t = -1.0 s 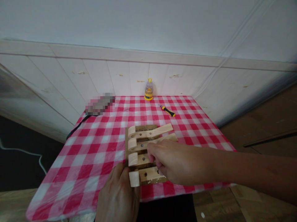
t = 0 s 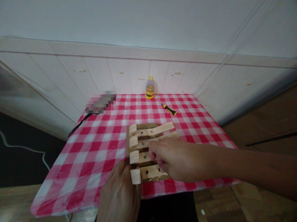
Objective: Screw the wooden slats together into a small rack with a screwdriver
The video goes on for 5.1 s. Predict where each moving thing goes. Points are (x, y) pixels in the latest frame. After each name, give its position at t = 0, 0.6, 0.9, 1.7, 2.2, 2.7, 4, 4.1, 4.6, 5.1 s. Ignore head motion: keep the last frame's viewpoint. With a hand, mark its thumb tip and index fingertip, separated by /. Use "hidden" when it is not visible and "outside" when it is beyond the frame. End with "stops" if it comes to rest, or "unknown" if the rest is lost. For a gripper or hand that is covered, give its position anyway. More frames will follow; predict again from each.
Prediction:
right hand: (162, 170)/(158, 169) (167, 169)/(159, 169) (167, 168)/(156, 167) (166, 169)/(155, 166) (167, 167)/(156, 166) (166, 167)/(156, 165) (165, 161)/(155, 158) (164, 153)/(154, 150) (153, 117)/(149, 119) (130, 110)/(130, 106)

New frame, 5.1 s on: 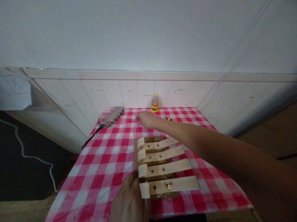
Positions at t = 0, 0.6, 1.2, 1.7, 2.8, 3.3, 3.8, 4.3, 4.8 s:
right hand: (137, 123)/(136, 120) (135, 124)/(136, 120) (159, 163)/(158, 168) (162, 177)/(155, 181) (162, 186)/(157, 194) (159, 186)/(156, 192) (157, 189)/(159, 193) stops

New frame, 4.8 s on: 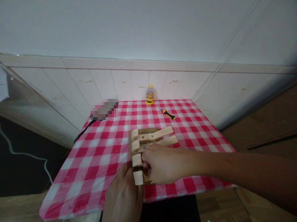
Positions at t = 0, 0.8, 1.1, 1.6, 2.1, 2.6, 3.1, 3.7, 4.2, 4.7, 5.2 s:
yellow and black screwdriver: (169, 115) (169, 115) (169, 115) (169, 115) (169, 115) (171, 112) (210, 155) (192, 182) (182, 180) (176, 177) (171, 176)
right hand: (149, 176)/(153, 180) (144, 176)/(149, 176) (145, 176)/(150, 177) (156, 158)/(150, 161) (186, 114)/(183, 112) (171, 114)/(173, 117) (210, 152)/(208, 132) (196, 185)/(190, 163) (187, 179)/(182, 162) (183, 173)/(179, 160) (182, 170)/(169, 155)

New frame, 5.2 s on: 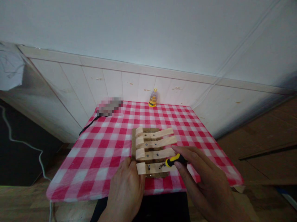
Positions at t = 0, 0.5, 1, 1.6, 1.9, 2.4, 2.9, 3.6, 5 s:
right hand: (181, 162)/(172, 149) (174, 161)/(166, 151) (180, 163)/(174, 152) (178, 164)/(171, 146) (176, 161)/(170, 152) (178, 162)/(170, 156) (176, 160)/(171, 153) (178, 159)/(173, 149) (177, 162)/(171, 159)

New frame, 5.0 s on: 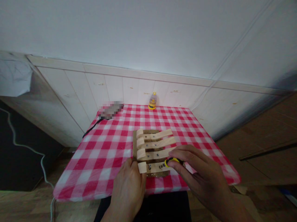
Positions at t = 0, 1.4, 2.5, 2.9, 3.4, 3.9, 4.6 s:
yellow and black screwdriver: (172, 162) (173, 161) (176, 160) (173, 160) (173, 161) (175, 159) (160, 155)
right hand: (175, 159)/(170, 157) (179, 163)/(169, 158) (177, 157)/(173, 154) (178, 159)/(172, 153) (177, 160)/(170, 157) (177, 157)/(174, 154) (163, 153)/(160, 149)

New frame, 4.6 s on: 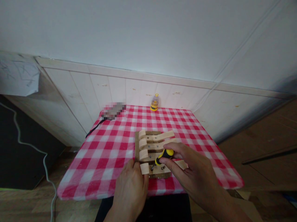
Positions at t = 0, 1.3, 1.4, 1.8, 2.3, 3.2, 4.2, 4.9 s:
yellow and black screwdriver: (164, 156) (159, 161) (159, 162) (159, 165) (160, 161) (164, 163) (160, 163) (160, 163)
right hand: (166, 154)/(164, 150) (164, 158)/(151, 152) (164, 161)/(151, 154) (164, 166)/(153, 160) (161, 159)/(153, 149) (167, 163)/(160, 155) (164, 163)/(157, 153) (162, 164)/(154, 154)

